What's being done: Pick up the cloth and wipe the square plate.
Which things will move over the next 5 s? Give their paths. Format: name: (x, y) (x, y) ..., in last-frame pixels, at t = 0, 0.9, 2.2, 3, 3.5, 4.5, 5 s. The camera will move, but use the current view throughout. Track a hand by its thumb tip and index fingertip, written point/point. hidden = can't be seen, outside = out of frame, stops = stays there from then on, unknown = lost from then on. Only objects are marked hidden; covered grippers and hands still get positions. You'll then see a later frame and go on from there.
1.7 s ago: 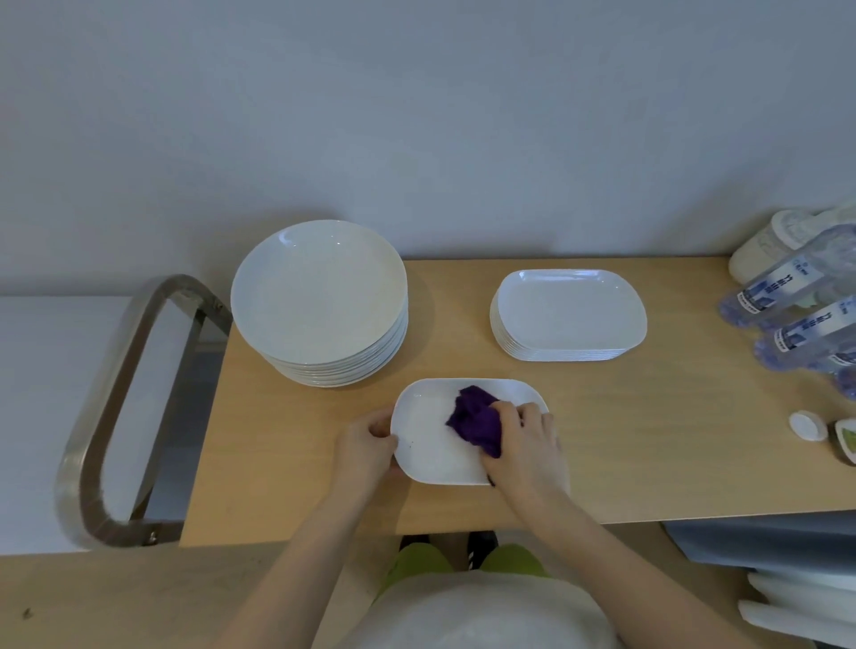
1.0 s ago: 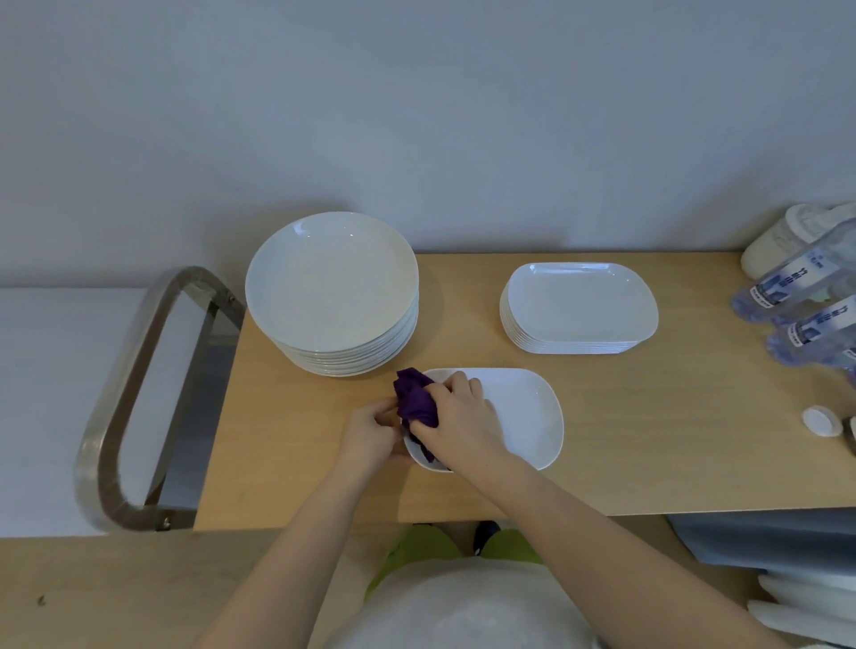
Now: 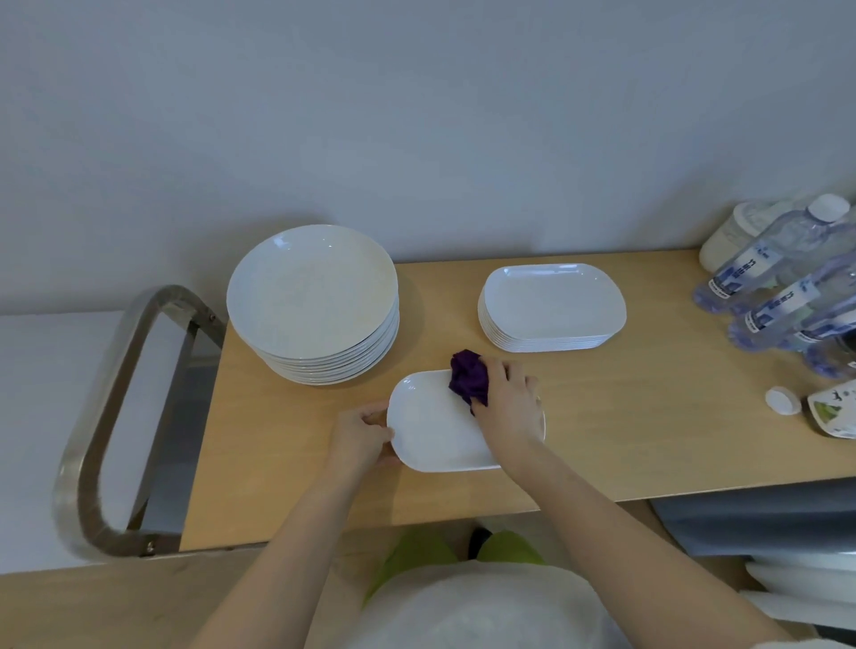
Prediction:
purple cloth: (469, 377) (481, 376) (480, 411) (498, 399) (424, 411) (596, 379) (596, 402)
left hand: (395, 438)/(401, 406) (393, 434)/(397, 403) (393, 435)/(393, 400) (385, 437)/(399, 400) (388, 434)/(401, 398) (383, 423)/(377, 399) (462, 327)/(470, 315)
right hand: (476, 392)/(486, 362) (490, 395)/(497, 369) (482, 441)/(496, 410) (525, 434)/(517, 408) (433, 426)/(432, 395) (595, 397)/(598, 371) (600, 413)/(594, 383)

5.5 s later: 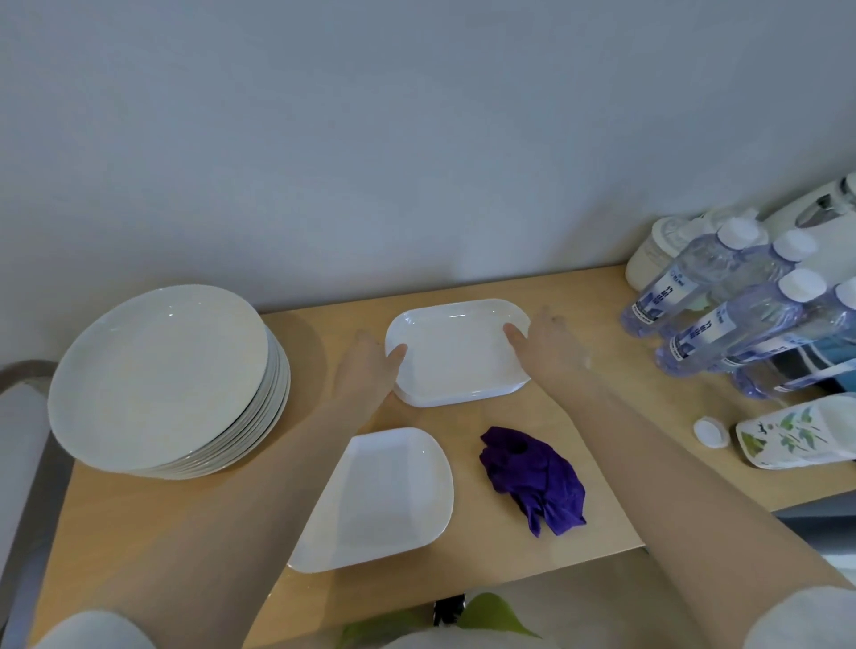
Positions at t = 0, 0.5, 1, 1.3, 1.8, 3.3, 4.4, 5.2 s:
purple cloth: (534, 479) (534, 479) (534, 479) (534, 479) (534, 479) (460, 468) (368, 442) (405, 460)
white rounded rectangular plate: (459, 348) (460, 349) (457, 338) (412, 388) (358, 496) (361, 497) (356, 498) (359, 505)
left hand: (399, 343)/(379, 348) (386, 350)/(382, 347) (379, 342)/(377, 345) (324, 398)/(322, 406) (268, 502)/(266, 511) (275, 510)/(283, 489) (270, 518)/(294, 463) (271, 525)/(301, 470)
right hand: (512, 323)/(540, 321) (533, 328)/(538, 327) (531, 317)/(533, 315) (496, 354)/(498, 346) (450, 461)/(459, 449) (445, 431)/(459, 456) (381, 449)/(395, 423) (413, 457)/(433, 437)

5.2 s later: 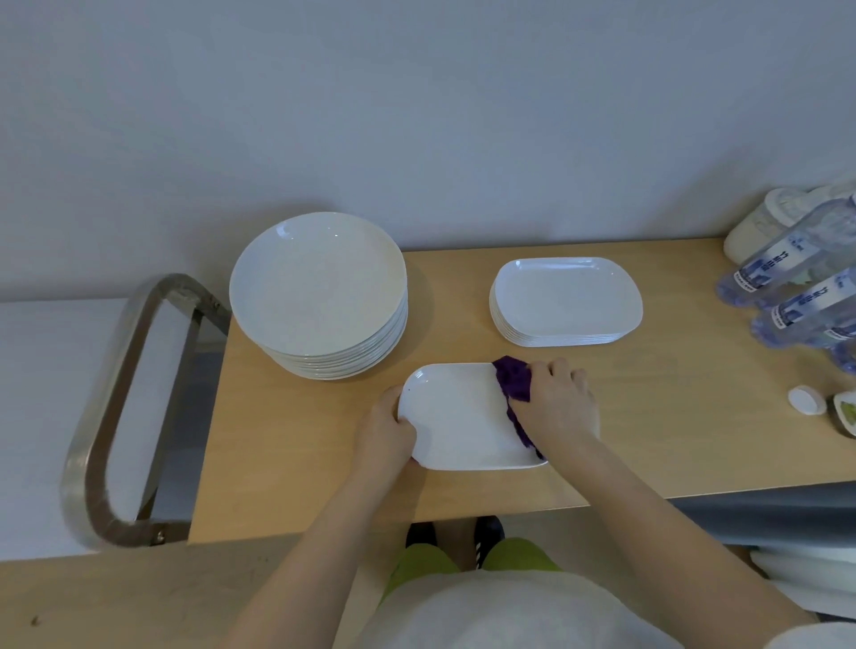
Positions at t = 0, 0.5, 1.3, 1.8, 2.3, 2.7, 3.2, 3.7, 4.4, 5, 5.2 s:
purple cloth: (515, 387) (411, 389) (519, 387) (420, 396) (516, 387) (457, 396) (441, 420) (508, 371) (476, 375) (477, 413) (464, 428)
right hand: (520, 387)/(536, 373) (404, 402)/(420, 368) (524, 392)/(535, 372) (423, 406)/(430, 374) (520, 396)/(524, 369) (464, 412)/(470, 383) (443, 440)/(446, 403) (507, 381)/(520, 359) (491, 389)/(492, 365) (487, 425)/(486, 397) (467, 435)/(465, 409)

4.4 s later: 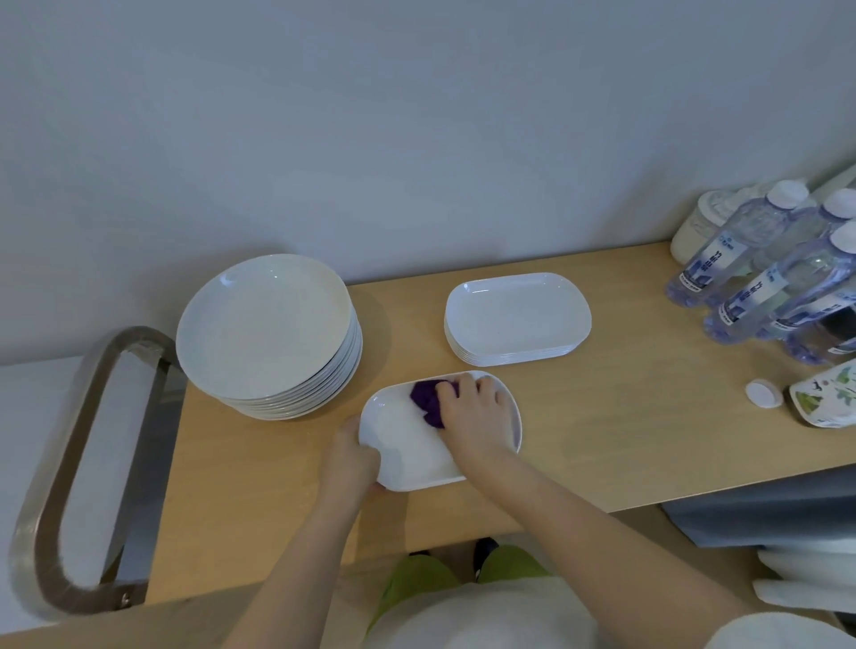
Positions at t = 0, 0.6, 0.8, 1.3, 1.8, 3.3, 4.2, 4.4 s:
purple cloth: (429, 400) (431, 439) (417, 456) (563, 404) (567, 417) (589, 420) stops
white rounded rectangular plate: (518, 314) (518, 314) (518, 314) (518, 314) (518, 314) (517, 308) (435, 422) (430, 433)
left hand: (359, 455)/(380, 421) (364, 459)/(378, 423) (369, 455)/(378, 420) (353, 431)/(346, 403) (422, 359)/(429, 341) (444, 322)/(443, 306) (355, 436)/(354, 423) (350, 451)/(352, 437)
right hand: (450, 412)/(449, 388) (447, 449)/(445, 421) (425, 462)/(424, 435) (560, 391)/(568, 414) (557, 398)/(558, 381) (582, 297)/(592, 288) (514, 396)/(517, 389) (508, 407)/(511, 401)

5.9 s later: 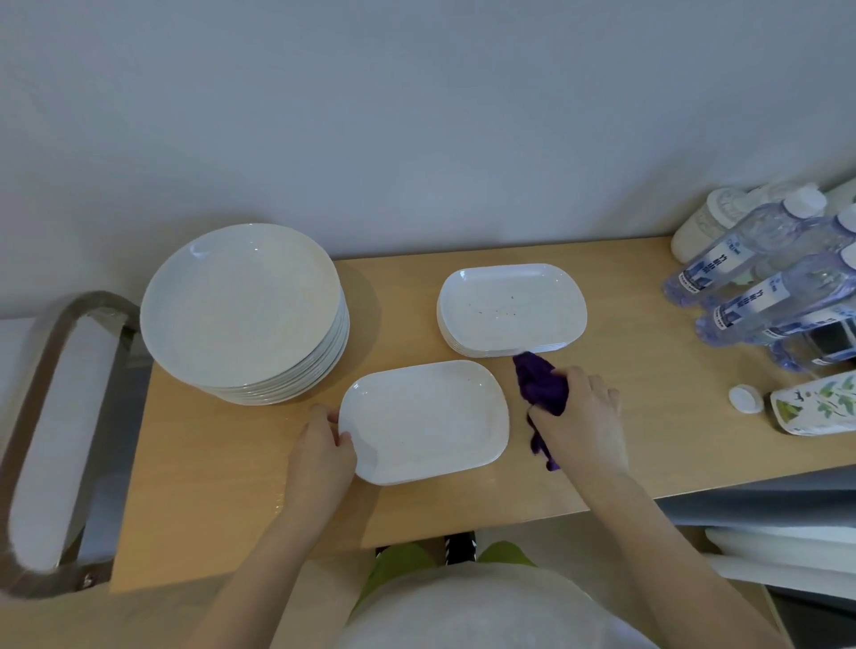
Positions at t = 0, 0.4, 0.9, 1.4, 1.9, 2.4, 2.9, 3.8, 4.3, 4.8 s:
purple cloth: (542, 393) (358, 423) (459, 398) (351, 413) (455, 392) (345, 408) (403, 430) (350, 412) (389, 426) (450, 388)
left hand: (343, 436)/(343, 422) (344, 442)/(345, 424) (342, 439)/(353, 398) (346, 432)/(356, 401) (342, 440)/(353, 401) stops
right hand: (536, 405)/(544, 383) (366, 435)/(368, 398) (466, 417)/(475, 382) (356, 426)/(353, 388) (461, 408)/(468, 369) (347, 428)/(351, 383) (413, 446)/(411, 415) (354, 428)/(364, 391) (403, 439)/(403, 402) (455, 398)/(475, 376)

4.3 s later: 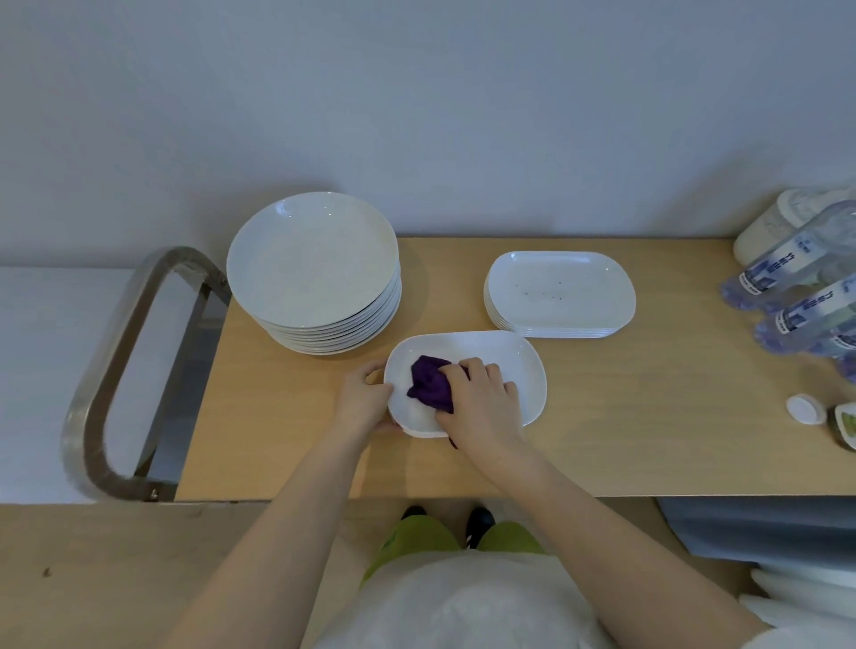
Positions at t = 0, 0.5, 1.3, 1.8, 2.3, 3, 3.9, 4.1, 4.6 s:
purple cloth: (431, 384) (490, 359) (402, 369) (493, 356) (426, 370) (503, 364) (585, 407) (597, 410) (597, 410)
left hand: (392, 390)/(398, 358) (389, 389)/(396, 358) (387, 391)/(398, 357) (393, 392)/(398, 361) (391, 387)/(402, 359) (399, 394)/(407, 363) (490, 300)/(478, 287) (503, 293)/(483, 288) (502, 289)/(484, 285)
right hand: (442, 401)/(445, 368) (495, 370)/(516, 353) (411, 381)/(413, 353) (500, 368)/(514, 351) (437, 386)/(441, 356) (521, 379)/(514, 342) (580, 397)/(583, 379) (624, 320)/(618, 310) (625, 303)/(639, 291)

